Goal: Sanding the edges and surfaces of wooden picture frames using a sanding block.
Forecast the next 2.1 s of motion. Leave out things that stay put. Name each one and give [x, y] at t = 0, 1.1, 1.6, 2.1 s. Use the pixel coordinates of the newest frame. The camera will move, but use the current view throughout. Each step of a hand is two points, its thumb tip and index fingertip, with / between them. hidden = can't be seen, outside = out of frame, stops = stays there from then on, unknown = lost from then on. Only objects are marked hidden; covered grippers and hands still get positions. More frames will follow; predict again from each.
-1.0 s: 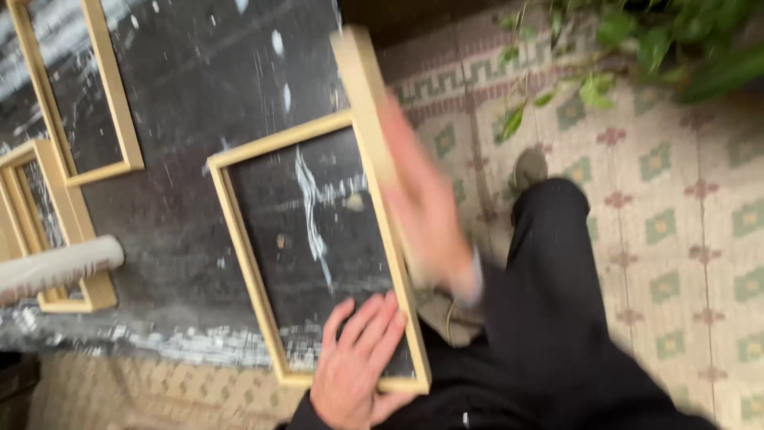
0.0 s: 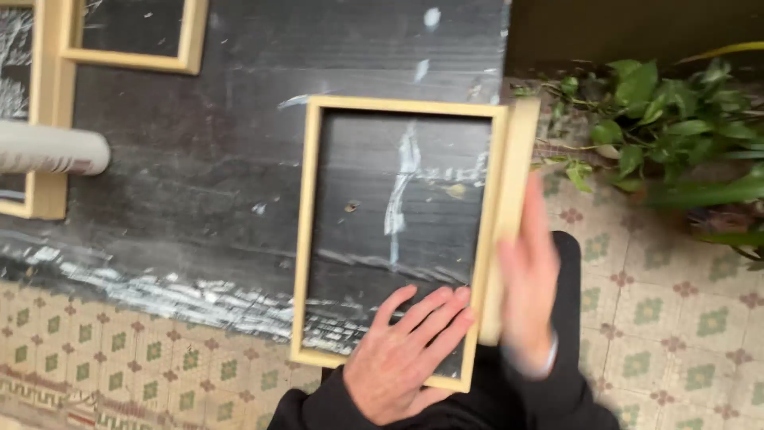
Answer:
long wooden sanding block: [509, 221] [516, 152] [523, 96] [511, 173]
right hand: [505, 223]/[528, 160] [512, 165]/[544, 99] [526, 121]/[555, 62] [507, 182]/[541, 123]

